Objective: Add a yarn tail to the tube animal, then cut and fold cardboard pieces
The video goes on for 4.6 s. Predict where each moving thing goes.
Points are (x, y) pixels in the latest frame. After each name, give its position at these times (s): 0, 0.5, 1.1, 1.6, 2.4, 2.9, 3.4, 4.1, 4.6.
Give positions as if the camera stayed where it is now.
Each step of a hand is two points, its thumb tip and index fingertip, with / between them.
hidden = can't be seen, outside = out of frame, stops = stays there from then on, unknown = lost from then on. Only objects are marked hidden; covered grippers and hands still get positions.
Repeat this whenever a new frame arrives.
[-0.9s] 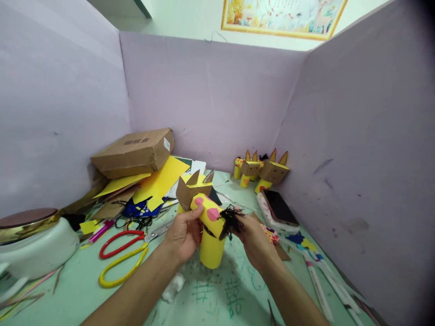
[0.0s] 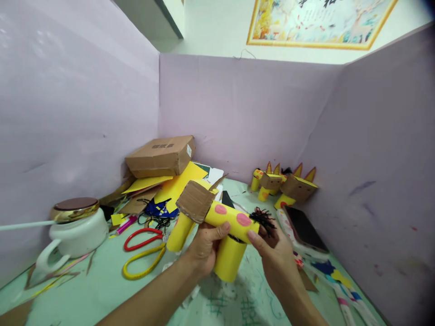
yellow tube animal with pink spots and black yarn tail: (217, 217) (216, 215) (209, 205) (215, 212) (218, 214) (216, 213) (213, 210) (217, 213) (209, 205)
left hand: (231, 221)/(226, 205) (233, 223)/(227, 207) (225, 215)/(218, 198) (230, 225)/(224, 203) (232, 228)/(228, 211) (230, 225)/(226, 208) (226, 224)/(223, 206) (231, 227)/(229, 209) (221, 216)/(218, 196)
right hand: (247, 229)/(252, 212) (255, 228)/(264, 205) (274, 223)/(278, 221) (258, 230)/(261, 226) (271, 216)/(267, 221) (255, 235)/(255, 222) (257, 229)/(257, 226) (255, 233)/(259, 218) (277, 223)/(282, 214)

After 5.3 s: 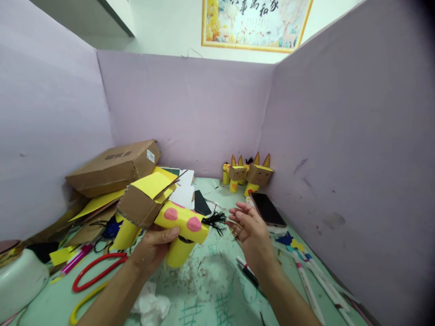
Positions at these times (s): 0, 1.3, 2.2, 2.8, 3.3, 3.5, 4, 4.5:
yellow tube animal with pink spots and black yarn tail: (165, 216) (194, 219) (192, 214) stops
left hand: (179, 226)/(181, 209) (208, 244)/(208, 222) (211, 235)/(218, 236) (215, 236)/(220, 224) (209, 225)/(213, 231) (215, 232)/(217, 225) (204, 226)/(211, 230) (207, 225)/(210, 230)
right hand: (237, 214)/(238, 206) (233, 226)/(229, 216) (219, 237)/(217, 233) (242, 207)/(239, 213) (220, 226)/(217, 224) (219, 227)/(216, 228) stops

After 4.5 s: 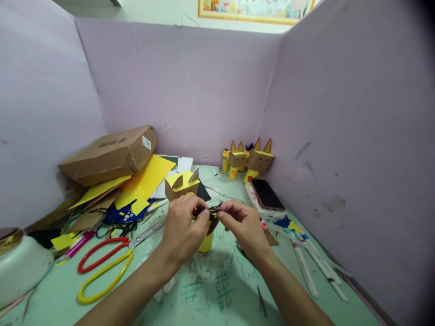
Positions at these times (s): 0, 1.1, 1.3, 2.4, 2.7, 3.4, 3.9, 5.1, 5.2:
yellow tube animal with pink spots and black yarn tail: (192, 200) (191, 200) (196, 204) (191, 200) (191, 200) (192, 207) (187, 205) (177, 204) (177, 205)
left hand: (206, 209)/(209, 215) (206, 215)/(212, 220) (197, 209)/(201, 214) (212, 215)/(217, 220) (204, 212)/(210, 219) (192, 210)/(191, 232) (192, 207)/(198, 206) (188, 216)/(189, 208) (188, 217)/(190, 209)
right hand: (218, 213)/(217, 215) (216, 222)/(215, 215) (223, 211)/(221, 213) (220, 211)/(220, 218) (230, 201)/(232, 216) (221, 209)/(221, 197) (200, 232)/(204, 213) (207, 228)/(199, 228) (207, 229)/(199, 232)

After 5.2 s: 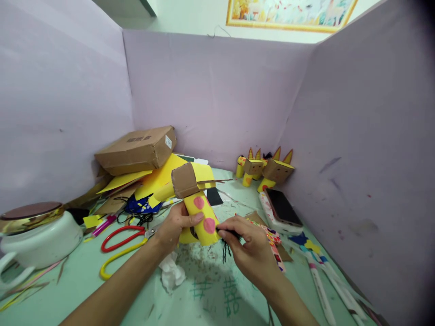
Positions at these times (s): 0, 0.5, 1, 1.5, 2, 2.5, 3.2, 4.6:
yellow tube animal with pink spots and black yarn tail: (196, 203) (193, 201) (193, 204) (188, 202) (186, 201) (193, 208) (197, 210) (193, 200)
short black yarn strand: hidden hidden hidden (211, 320) (206, 318) (219, 238) stops
left hand: (207, 215)/(207, 209) (201, 210)/(205, 205) (191, 201)/(195, 201) (183, 195)/(191, 194) (180, 193)/(188, 190) (188, 201)/(198, 206) (194, 206)/(203, 209) (201, 213)/(201, 202)
right hand: (222, 231)/(215, 232) (222, 235)/(220, 218) (223, 238)/(219, 243) (225, 228)/(227, 241) (220, 318)/outside (217, 242)/(221, 213) (216, 267)/(233, 274) (232, 234)/(229, 232)

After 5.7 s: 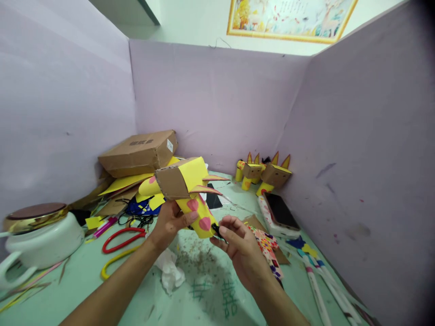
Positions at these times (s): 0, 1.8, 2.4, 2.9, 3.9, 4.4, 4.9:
yellow tube animal with pink spots and black yarn tail: (192, 202) (211, 219) (216, 199) (212, 206) stops
left hand: (200, 214)/(202, 196) (218, 212)/(221, 237) (192, 222)/(196, 208) (193, 223)/(192, 211) (174, 198)/(173, 190) (176, 197)/(177, 186) (177, 197)/(176, 183)
right hand: (222, 227)/(225, 223) (240, 235)/(239, 198) (232, 216)/(244, 190) (225, 221)/(236, 193) (247, 214)/(259, 197) (186, 193)/(187, 173) (183, 195)/(181, 184)

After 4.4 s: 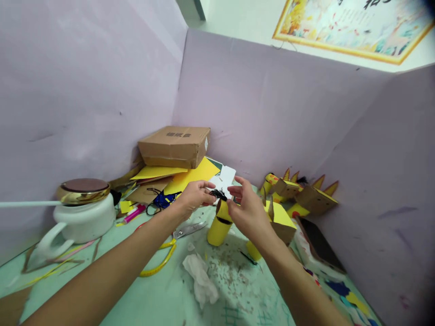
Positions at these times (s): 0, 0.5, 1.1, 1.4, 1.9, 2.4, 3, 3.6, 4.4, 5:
left hand: (217, 201)/(217, 188) (218, 201)/(217, 185) (214, 190)/(212, 184) (216, 206)/(217, 205) (219, 203)/(221, 203) (218, 202)/(217, 204) (217, 202)/(218, 202) (220, 203)/(219, 204) (221, 202)/(219, 203) (220, 199)/(217, 202)
right hand: (228, 199)/(232, 177) (225, 200)/(224, 188) (225, 197)/(230, 189) (226, 196)/(231, 191) (224, 199)/(229, 193) (227, 198)/(231, 194) (222, 201)/(225, 190) (223, 201)/(228, 191) stops

